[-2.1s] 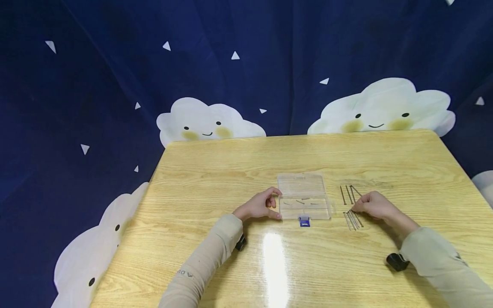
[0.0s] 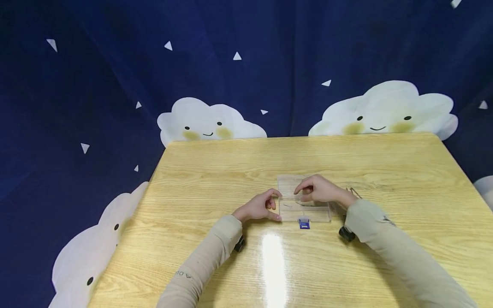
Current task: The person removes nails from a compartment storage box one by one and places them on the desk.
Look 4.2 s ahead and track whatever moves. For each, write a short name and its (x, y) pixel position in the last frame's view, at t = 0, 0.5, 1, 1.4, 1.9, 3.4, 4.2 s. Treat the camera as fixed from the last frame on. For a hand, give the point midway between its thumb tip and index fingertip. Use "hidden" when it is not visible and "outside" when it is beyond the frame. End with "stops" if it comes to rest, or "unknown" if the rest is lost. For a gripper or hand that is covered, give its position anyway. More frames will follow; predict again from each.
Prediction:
right hand: (299, 197) (293, 203) (289, 205) stops

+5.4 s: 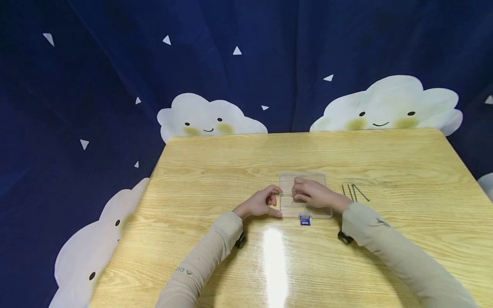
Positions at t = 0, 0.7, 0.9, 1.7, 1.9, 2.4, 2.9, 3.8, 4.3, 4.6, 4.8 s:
short silver nail: hidden (307, 196) (316, 193) (331, 178) (332, 177) stops
right hand: (297, 198) (313, 191) (322, 189) (337, 175) (339, 173) (341, 173) (342, 173) (319, 185) (307, 196) (304, 199) (303, 199)

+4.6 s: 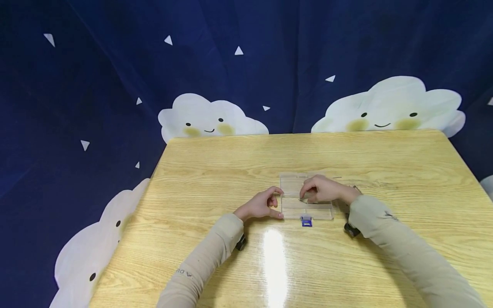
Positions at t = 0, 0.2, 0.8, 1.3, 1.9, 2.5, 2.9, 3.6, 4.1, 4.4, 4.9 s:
short silver nail: (303, 202) (303, 202) (302, 202) (301, 202) hidden hidden hidden hidden (307, 198) (314, 194) (322, 188)
right hand: (305, 200) (305, 200) (305, 203) (303, 203) (305, 204) (307, 203) (307, 204) (308, 202) (312, 196) (318, 191) (328, 184)

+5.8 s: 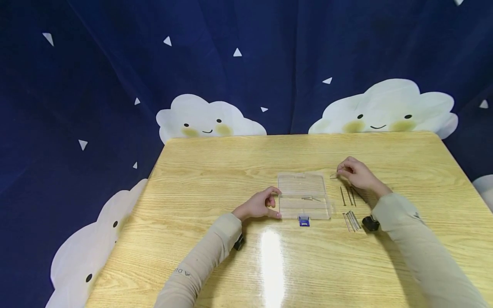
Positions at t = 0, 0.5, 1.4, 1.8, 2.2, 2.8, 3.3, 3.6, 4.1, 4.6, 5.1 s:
right hand: (340, 171) (341, 171) (336, 176) (329, 184) (323, 196) (318, 199) (316, 200) (309, 200) stops

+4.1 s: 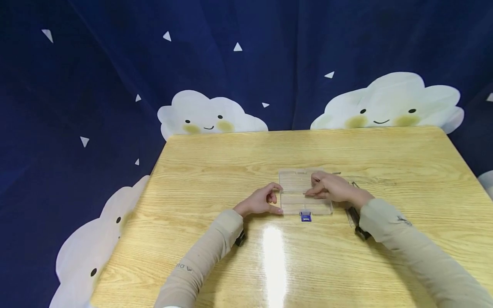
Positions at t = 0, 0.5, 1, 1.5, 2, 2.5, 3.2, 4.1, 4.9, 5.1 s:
right hand: (311, 196) (309, 195) (308, 196) (308, 196) (308, 196) (309, 194) (308, 197) (303, 198) (301, 194) (308, 186)

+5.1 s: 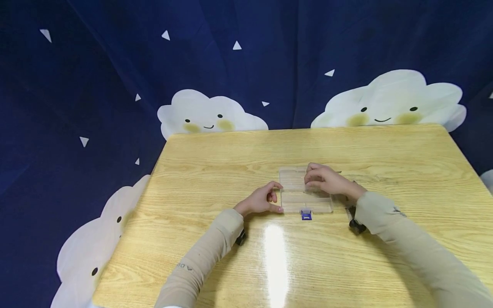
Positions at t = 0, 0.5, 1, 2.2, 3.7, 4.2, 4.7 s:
short silver nail: (304, 187) (327, 171) (333, 171) hidden (337, 171) stops
short silver nail: hidden (307, 193) (307, 193) (307, 193) (306, 193) (305, 194) (297, 196)
right hand: (308, 185) (330, 168) (333, 168) (326, 180) (308, 193) (308, 195) (302, 197)

